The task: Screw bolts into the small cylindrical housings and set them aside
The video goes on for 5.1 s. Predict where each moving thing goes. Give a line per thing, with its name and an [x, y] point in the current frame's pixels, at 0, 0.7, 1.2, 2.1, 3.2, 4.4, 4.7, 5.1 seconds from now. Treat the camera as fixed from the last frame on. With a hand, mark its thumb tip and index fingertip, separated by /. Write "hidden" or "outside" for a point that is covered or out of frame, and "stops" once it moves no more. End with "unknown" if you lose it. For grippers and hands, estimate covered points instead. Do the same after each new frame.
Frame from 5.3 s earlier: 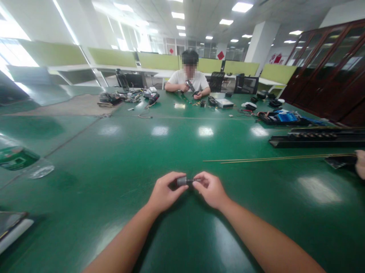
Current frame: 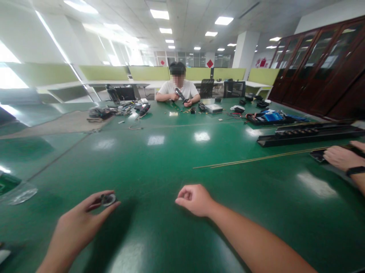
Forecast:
small gray cylindrical housing with bolt: [108, 199] [176, 187] [173, 182] [178, 186] stops
left hand: [117, 201]/[111, 196] [182, 190]/[180, 183] [180, 184]/[172, 172] [182, 189]/[181, 182] [182, 191]/[179, 184] stops
right hand: [177, 202]/[179, 201] [181, 198]/[182, 192] [180, 199]/[178, 181] [188, 190]/[187, 177] [185, 189]/[184, 187] stops

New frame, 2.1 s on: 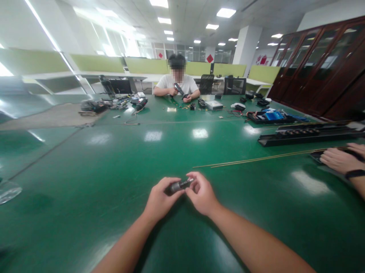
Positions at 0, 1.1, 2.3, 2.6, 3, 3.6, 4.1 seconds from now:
right hand: [188, 190]/[187, 177] [185, 189]/[183, 186] [185, 188]/[184, 187] [185, 188]/[185, 187] [185, 187]/[185, 186] [185, 186]/[185, 186] [189, 180]/[190, 189]

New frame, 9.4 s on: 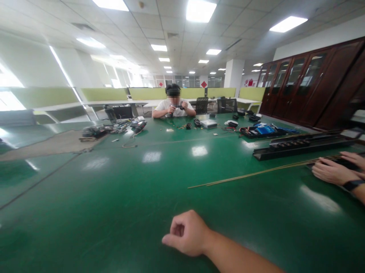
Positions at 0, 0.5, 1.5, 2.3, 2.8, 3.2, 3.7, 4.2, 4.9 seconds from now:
small gray cylindrical housing with bolt: hidden [116, 225] hidden [168, 215] [169, 215] [167, 216] [170, 219] [173, 220] [174, 224]
right hand: [162, 243]/[172, 241] [168, 233]/[171, 227] [172, 245]/[169, 218] unknown

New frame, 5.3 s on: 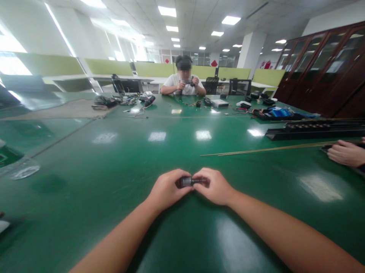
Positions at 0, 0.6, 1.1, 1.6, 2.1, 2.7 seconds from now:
small gray cylindrical housing with bolt: [186, 181] [186, 182] [185, 182] [184, 181] [182, 179] [175, 175]
left hand: [191, 187]/[191, 180] [191, 188]/[191, 180] [190, 188]/[190, 180] [189, 186]/[189, 178] [187, 183]/[186, 175] [183, 179]/[179, 171]

